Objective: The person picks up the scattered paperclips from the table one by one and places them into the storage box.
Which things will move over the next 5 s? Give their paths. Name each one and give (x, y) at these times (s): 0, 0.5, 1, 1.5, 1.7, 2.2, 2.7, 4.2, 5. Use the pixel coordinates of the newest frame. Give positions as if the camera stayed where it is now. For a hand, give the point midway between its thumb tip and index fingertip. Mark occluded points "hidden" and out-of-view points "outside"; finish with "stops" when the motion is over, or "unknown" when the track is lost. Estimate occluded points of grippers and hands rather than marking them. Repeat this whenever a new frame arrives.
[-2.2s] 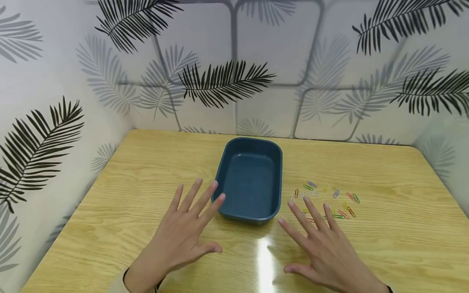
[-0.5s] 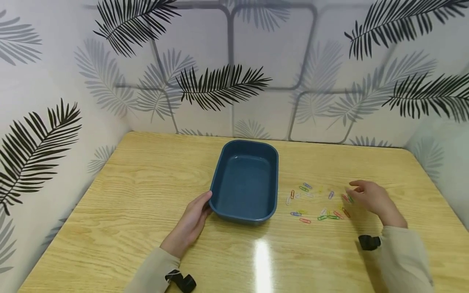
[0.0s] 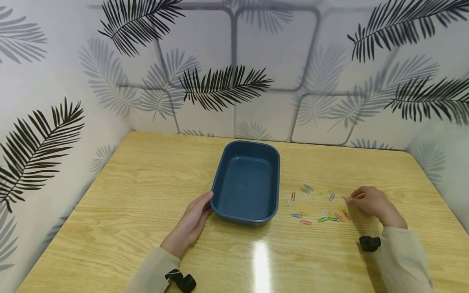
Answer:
green paperclip: (351, 200) (349, 199) (349, 199) (349, 200) (346, 199) (343, 194) (331, 185) (268, 165) (266, 168)

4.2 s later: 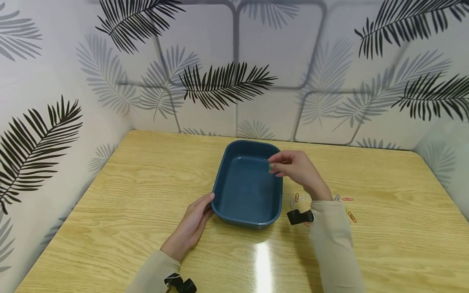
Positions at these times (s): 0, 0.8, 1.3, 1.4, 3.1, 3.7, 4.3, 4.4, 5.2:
green paperclip: (270, 166) (268, 168) (255, 183) stops
red paperclip: (353, 217) (353, 217) (353, 217) (353, 217) (353, 217) (353, 217) (349, 211) (349, 210) (344, 201)
right hand: (269, 162) (267, 164) (267, 165) (268, 166) (337, 191) (344, 207) (345, 210) unknown

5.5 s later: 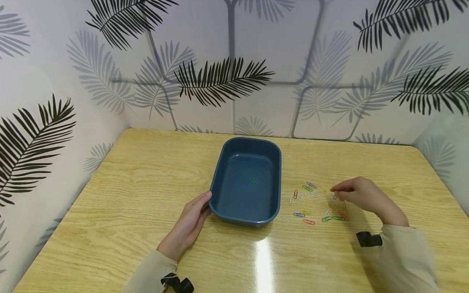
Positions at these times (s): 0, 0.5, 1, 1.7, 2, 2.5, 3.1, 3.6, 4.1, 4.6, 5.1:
red paperclip: (335, 193) (320, 179) (298, 170) (269, 171) (266, 173) (265, 174) (266, 175) (259, 195) stops
right hand: (326, 189) (311, 176) (293, 167) (267, 167) (265, 169) (264, 170) (265, 171) (265, 169) (273, 169) (282, 164) (305, 173)

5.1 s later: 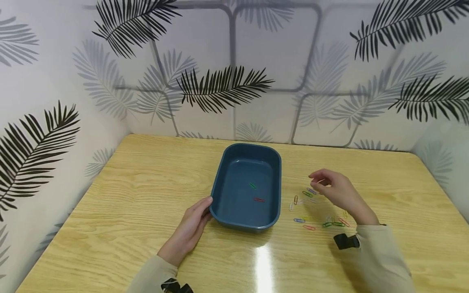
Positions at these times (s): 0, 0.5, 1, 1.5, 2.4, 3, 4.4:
yellow paperclip: (344, 214) (344, 214) (344, 214) (344, 214) (344, 212) (342, 211) (310, 185)
right hand: (305, 178) (329, 186) (336, 195) (337, 204) (338, 206) (335, 205) (307, 181)

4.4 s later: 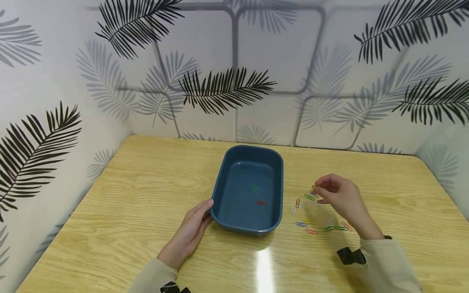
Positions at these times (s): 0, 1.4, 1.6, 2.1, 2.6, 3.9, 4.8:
yellow paperclip: (314, 188) (278, 207) (262, 215) stops
right hand: (309, 184) (278, 201) (277, 202) (277, 201) (278, 201) (331, 186) (339, 200)

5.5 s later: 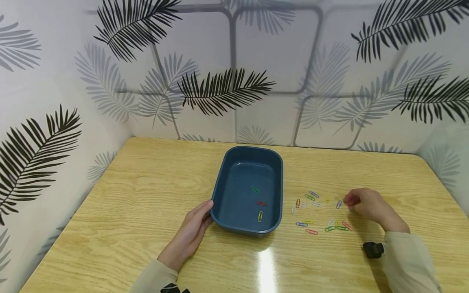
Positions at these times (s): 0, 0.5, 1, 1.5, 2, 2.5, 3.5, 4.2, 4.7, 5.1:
pink paperclip: (349, 205) (346, 204) (336, 194) (323, 194) (307, 196) (293, 200) (272, 215) (246, 222) stops
right hand: (340, 200) (337, 200) (327, 189) (318, 185) (306, 190) (294, 194) (277, 206) (276, 206) (279, 200) (308, 181)

